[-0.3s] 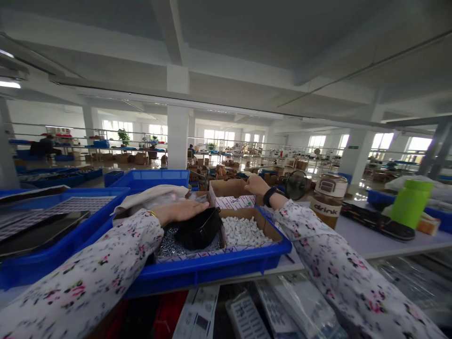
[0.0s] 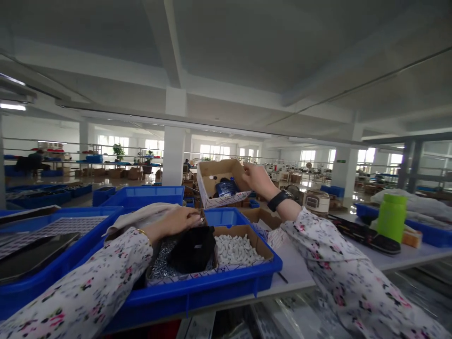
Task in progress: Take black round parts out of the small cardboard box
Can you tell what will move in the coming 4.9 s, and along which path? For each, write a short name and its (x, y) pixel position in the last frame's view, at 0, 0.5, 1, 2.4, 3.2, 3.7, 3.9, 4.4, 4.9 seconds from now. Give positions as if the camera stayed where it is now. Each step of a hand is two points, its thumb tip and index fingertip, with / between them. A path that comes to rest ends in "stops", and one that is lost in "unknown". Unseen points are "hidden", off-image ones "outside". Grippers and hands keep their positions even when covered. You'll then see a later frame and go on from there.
small blue packet: (226, 188) (165, 309) hidden hidden hidden hidden hidden hidden hidden
right hand: (245, 174)/(244, 177) (205, 251)/(206, 270) unknown

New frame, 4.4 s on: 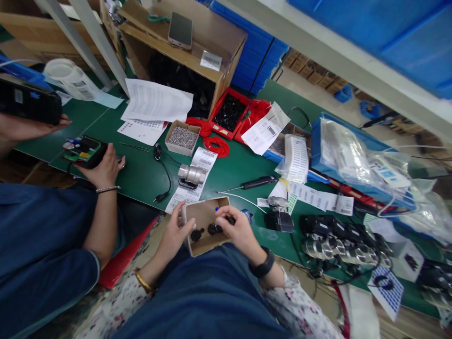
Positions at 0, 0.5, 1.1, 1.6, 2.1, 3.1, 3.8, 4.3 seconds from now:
small cardboard box: (208, 225) (223, 208) (226, 205) (231, 198) (237, 191) (234, 198) stops
bunch of black round parts: (229, 220) (266, 232) hidden hidden hidden hidden (210, 206) (205, 211)
left hand: (193, 218)/(185, 203) (210, 206)/(198, 194) (212, 196)/(202, 187) unknown
right hand: (215, 219)/(216, 216) (263, 216)/(262, 217) (300, 204)/(296, 208) (316, 142)/(314, 140) (292, 137)/(287, 146) (232, 207)/(228, 210) (236, 204)/(233, 206) (239, 213)/(237, 215)

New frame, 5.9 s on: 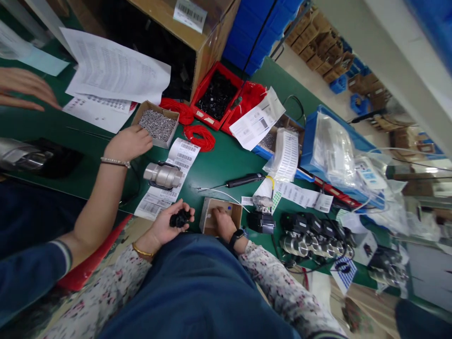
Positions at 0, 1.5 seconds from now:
small cardboard box: (220, 218) (184, 289)
right hand: (220, 220)/(214, 216) (205, 307)/(200, 309)

